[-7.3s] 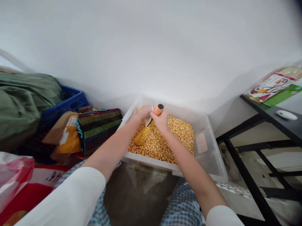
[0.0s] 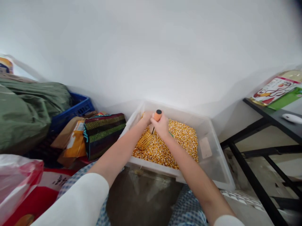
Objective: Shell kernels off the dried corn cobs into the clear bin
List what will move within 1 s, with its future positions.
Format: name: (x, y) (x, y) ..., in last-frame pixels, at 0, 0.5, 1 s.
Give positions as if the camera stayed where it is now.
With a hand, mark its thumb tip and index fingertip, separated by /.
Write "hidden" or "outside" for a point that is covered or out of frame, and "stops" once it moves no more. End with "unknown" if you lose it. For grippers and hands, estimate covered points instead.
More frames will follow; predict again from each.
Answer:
right hand: (153, 117)/(156, 115) (152, 116)/(156, 115) (158, 113)/(162, 114)

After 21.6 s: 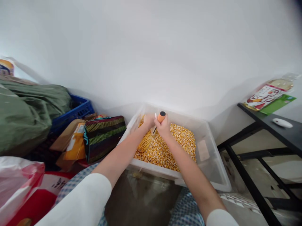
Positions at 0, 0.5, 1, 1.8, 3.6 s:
orange-handled shelling tool: (159, 119) (158, 121) (160, 121) (191, 146) (187, 156)
right hand: (157, 118)/(161, 117) (156, 118)/(160, 118) (157, 118)/(160, 118) (178, 131)/(181, 134) (175, 134)/(175, 135)

